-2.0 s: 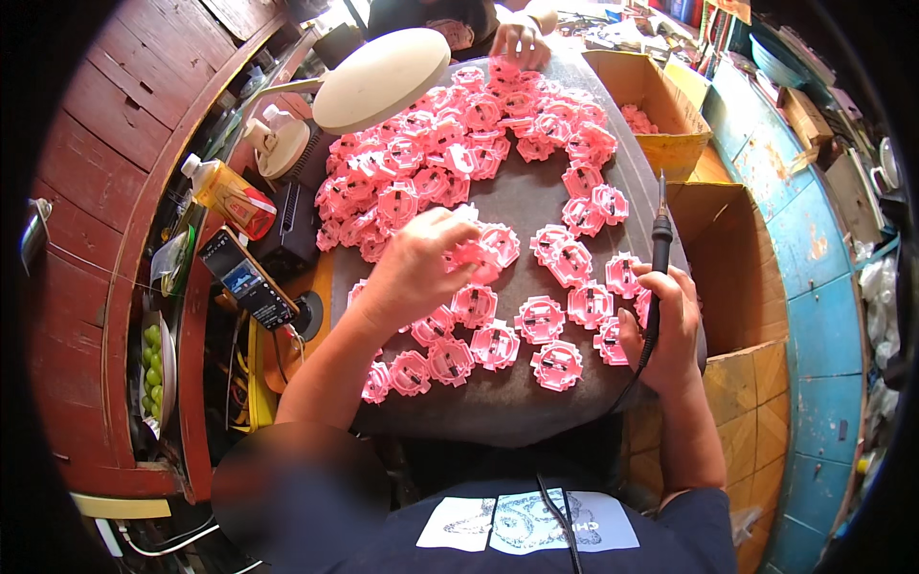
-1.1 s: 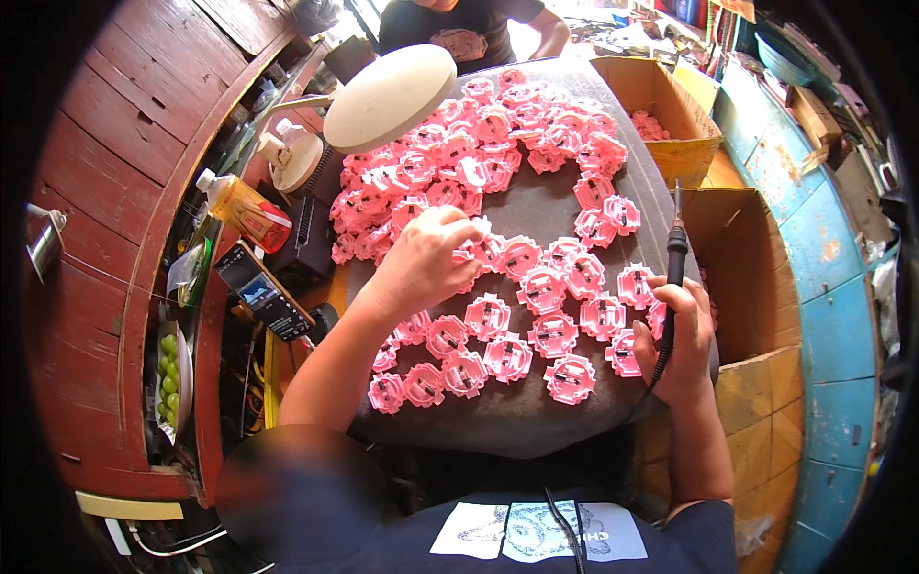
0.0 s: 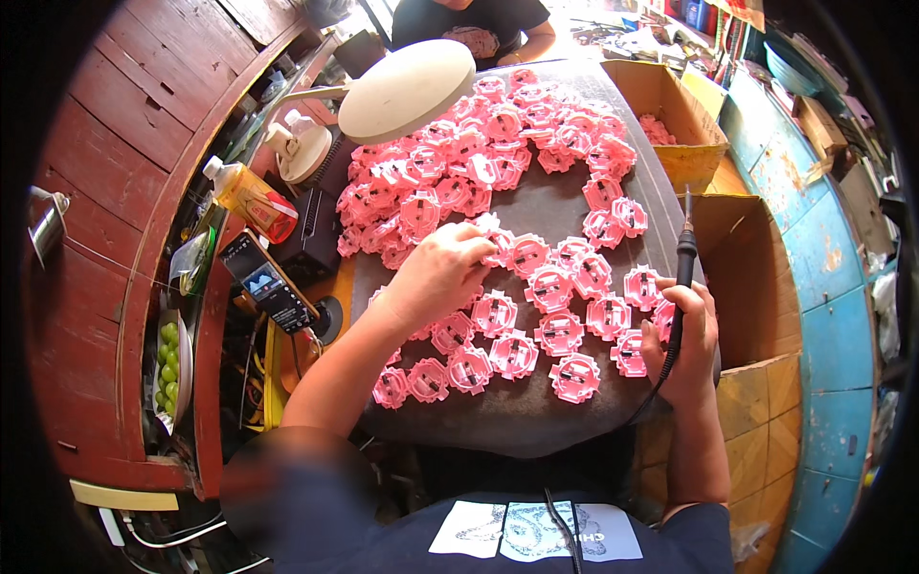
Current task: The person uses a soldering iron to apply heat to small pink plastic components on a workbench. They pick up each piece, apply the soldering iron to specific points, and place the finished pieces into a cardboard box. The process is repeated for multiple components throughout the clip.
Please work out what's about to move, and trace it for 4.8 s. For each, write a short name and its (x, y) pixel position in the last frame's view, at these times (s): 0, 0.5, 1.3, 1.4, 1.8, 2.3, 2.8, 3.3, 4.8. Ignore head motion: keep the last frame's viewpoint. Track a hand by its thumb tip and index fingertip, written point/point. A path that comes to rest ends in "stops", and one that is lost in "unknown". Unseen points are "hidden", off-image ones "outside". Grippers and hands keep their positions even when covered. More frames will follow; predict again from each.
pink plastic component: (527, 255) (527, 255) (538, 255) (536, 253) (535, 254) (533, 231) (525, 227) stops
pink plastic component: (627, 217) (627, 217) (627, 217) (627, 217) (627, 217) (627, 217) (627, 217) (627, 217) (646, 245)
left hand: (481, 268)/(490, 255) (483, 267)/(493, 251) (515, 286)/(546, 273) (522, 297)/(552, 286) (527, 297)/(565, 276) (514, 259)/(542, 243) (545, 285)/(569, 269) (555, 291)/(585, 273) (629, 260)/(652, 242)

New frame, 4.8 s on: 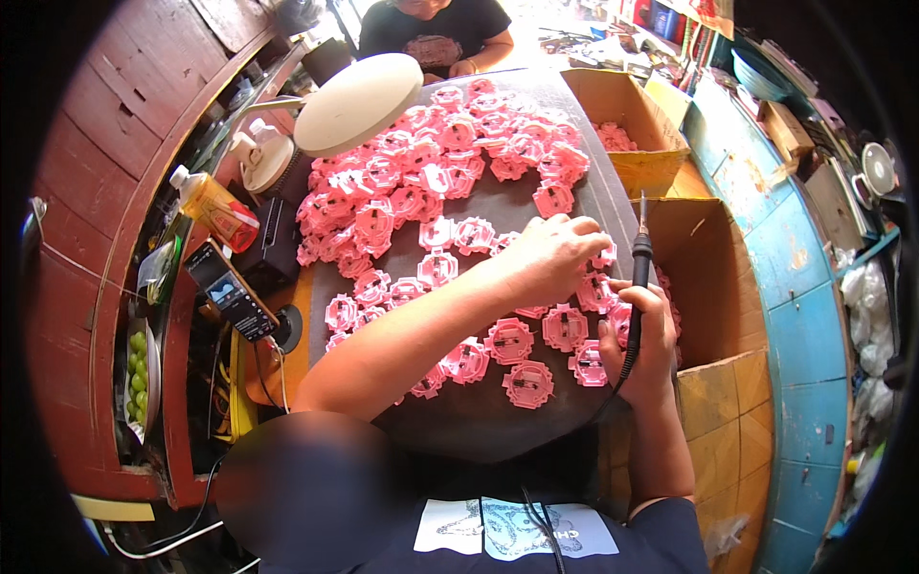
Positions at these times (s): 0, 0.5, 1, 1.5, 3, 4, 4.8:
black soldering iron: (640, 273) (642, 276) (643, 275) (647, 274) (653, 267) (716, 361) (484, 474)
thin solder wire: hidden hidden hidden hidden hidden (381, 437) (461, 526)
pink plastic component: (437, 232) (437, 232) (440, 234) (415, 219) (405, 258) stops
left hand: (584, 266)/(608, 248) (582, 281)/(600, 263) (421, 241)/(445, 229) (411, 219)/(417, 208) (380, 267)/(391, 249) (379, 442)/(378, 438) (443, 525)/(451, 523)
right hand: (604, 327)/(622, 292) (607, 329)/(624, 293) (608, 327)/(626, 294) (613, 325)/(629, 293) (626, 314)/(636, 283) (700, 407)/(698, 393) (472, 523)/(487, 529)

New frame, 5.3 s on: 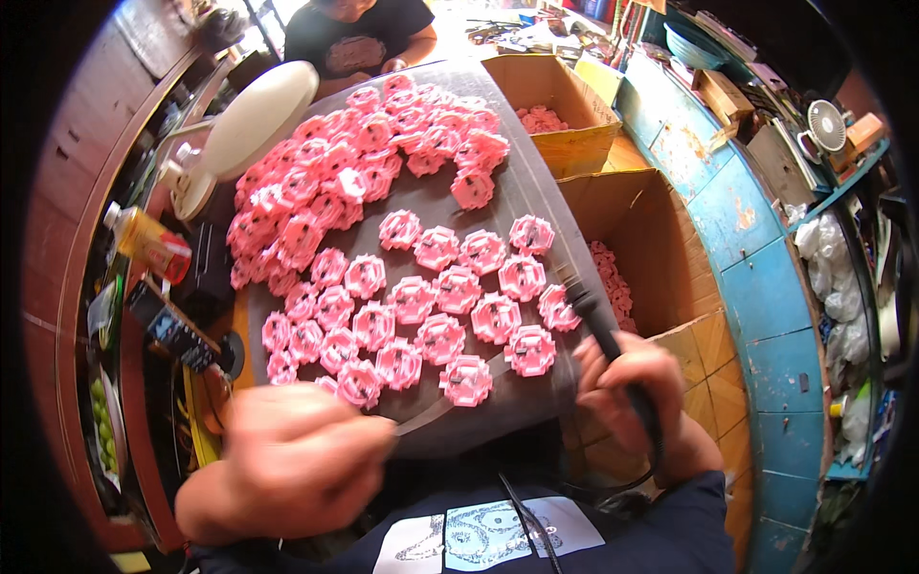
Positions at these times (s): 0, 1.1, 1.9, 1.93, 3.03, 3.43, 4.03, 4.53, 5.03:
black soldering iron: (597, 324) (584, 259) (579, 262) (579, 262) (576, 271) (577, 271) (578, 271) (584, 269) (589, 270)
thin solder wire: (424, 416) (490, 253) (490, 252) (490, 252) (495, 257) (494, 256) (494, 256) (494, 252) (505, 256)
left hand: (370, 448)/(383, 434) (449, 291)/(461, 261) (453, 284)/(462, 263) (454, 284)/(462, 263) (452, 294)/(459, 271) (454, 292)/(461, 269) (455, 291)/(464, 269) (456, 288)/(463, 267) (470, 287)/(484, 263)
right hand: (577, 402)/(598, 384) (584, 276)/(600, 257) (581, 281)/(594, 259) (581, 281)/(594, 259) (583, 294)/(591, 268) unknown

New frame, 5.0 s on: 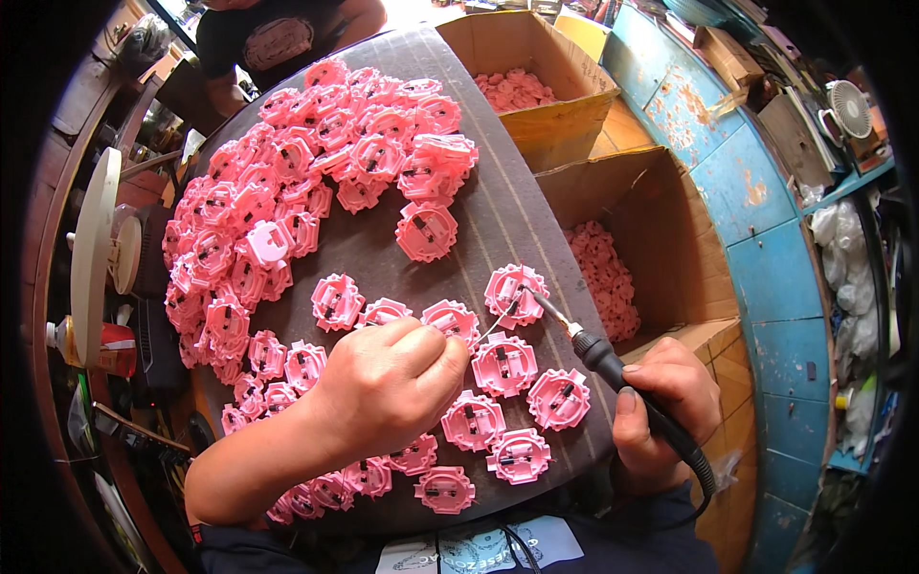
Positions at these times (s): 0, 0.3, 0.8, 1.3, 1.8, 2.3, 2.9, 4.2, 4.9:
black soldering iron: (607, 364) (605, 363) (609, 365) (558, 396) (537, 388) (537, 389) (522, 396) (522, 395) (553, 402)
thin solder wire: (490, 329) (490, 327) (492, 328) (422, 349) (426, 348) (429, 346) (416, 357) (417, 353) (435, 361)
left hand: (446, 372)/(460, 346) (447, 366)/(459, 348) (447, 371)/(459, 350) (387, 403)/(387, 384) (394, 402)/(390, 380) (391, 392)/(398, 377) (386, 406)/(382, 385) (387, 399)/(385, 381) (402, 401)/(406, 383)
right hand: (610, 391)/(629, 372) (609, 390)/(627, 371) (613, 392)/(631, 372) (565, 431)/(582, 403) (544, 422)/(557, 393) (546, 423)/(557, 393) (530, 429)/(541, 402) (531, 428)/(540, 399) (563, 427)/(568, 407)

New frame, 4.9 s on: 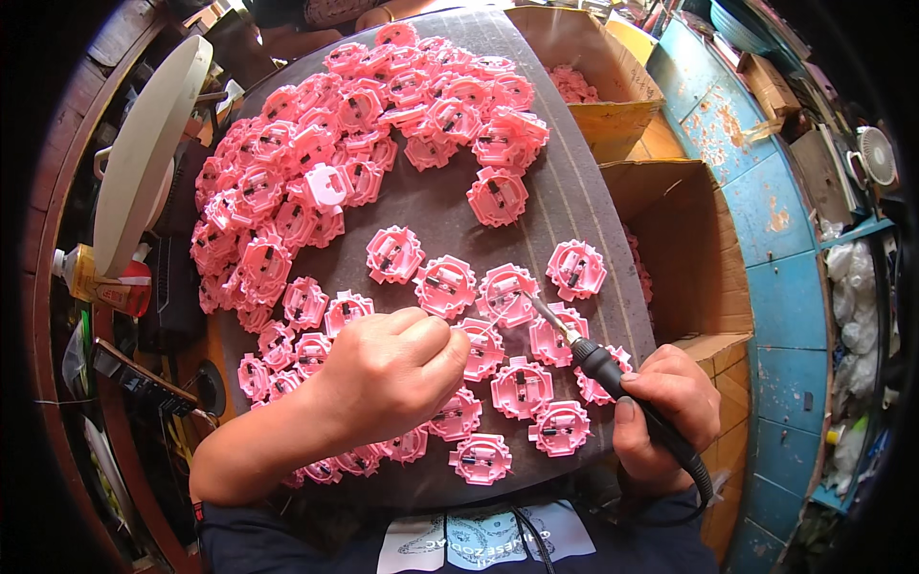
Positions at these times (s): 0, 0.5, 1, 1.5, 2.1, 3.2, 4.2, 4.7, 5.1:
black soldering iron: (607, 372) (598, 371) (598, 372) (594, 362) (543, 351) (527, 344) (526, 346) (535, 344) (542, 359)
thin solder wire: (490, 324) (489, 328) (490, 326) (454, 322) (432, 316) (425, 302) (429, 299) (429, 295) (435, 312)
left hand: (448, 363)/(459, 343) (447, 363)/(460, 343) (454, 362)/(457, 346) (420, 360)/(425, 340) (405, 345)/(412, 328) (399, 337)/(402, 321) (403, 336)/(407, 314) (402, 336)/(405, 314) (406, 352)/(408, 332)
right hand: (610, 400)/(625, 376) (601, 397)/(617, 376) (601, 398)/(616, 378) (594, 405)/(617, 368) (558, 397)/(562, 355) (538, 396)/(541, 350) (540, 397)/(542, 351) (549, 397)/(554, 352) (555, 401)/(561, 360)

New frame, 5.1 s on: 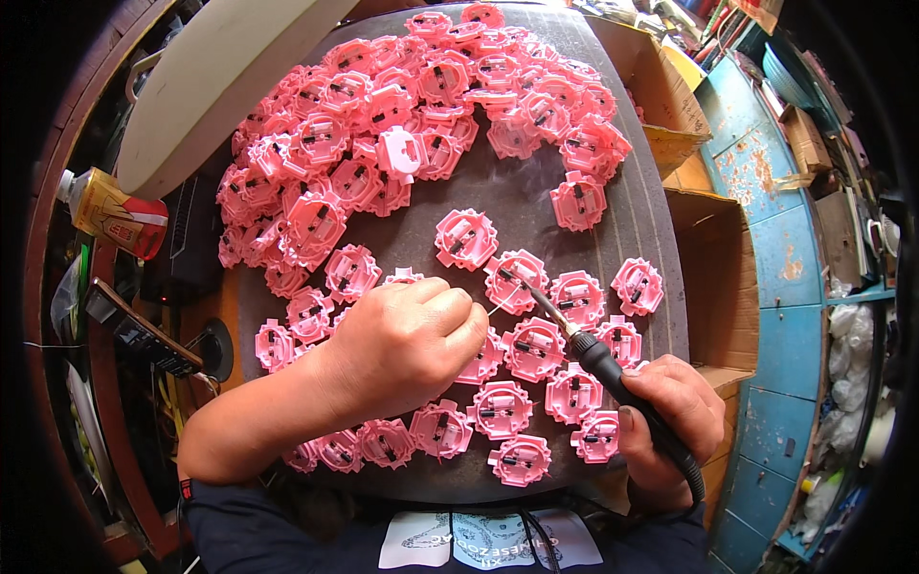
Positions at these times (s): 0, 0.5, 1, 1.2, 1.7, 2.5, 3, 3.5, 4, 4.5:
black soldering iron: (606, 367) (602, 369) (602, 368) (601, 369) (602, 330) (553, 294) (554, 294) (544, 305) stops
thin solder wire: (498, 306) (500, 306) (501, 306) (502, 307) (439, 249) (453, 247) (453, 245) (442, 253) stops
left hand: (460, 343)/(467, 322) (463, 343)/(469, 325) (466, 340)/(471, 322) (466, 342)/(469, 322) (415, 277)/(424, 259) (423, 278)/(431, 262) (423, 273)/(430, 259) (412, 286)/(420, 271) (416, 282)/(421, 267) (419, 278)/(424, 263)
right hand: (609, 409)/(629, 371) (606, 411)/(624, 375) (607, 410)/(625, 374) (605, 410)/(624, 372) (614, 393)/(626, 334) (569, 343)/(565, 290) (569, 342)/(565, 289) (563, 355)/(556, 301) stops

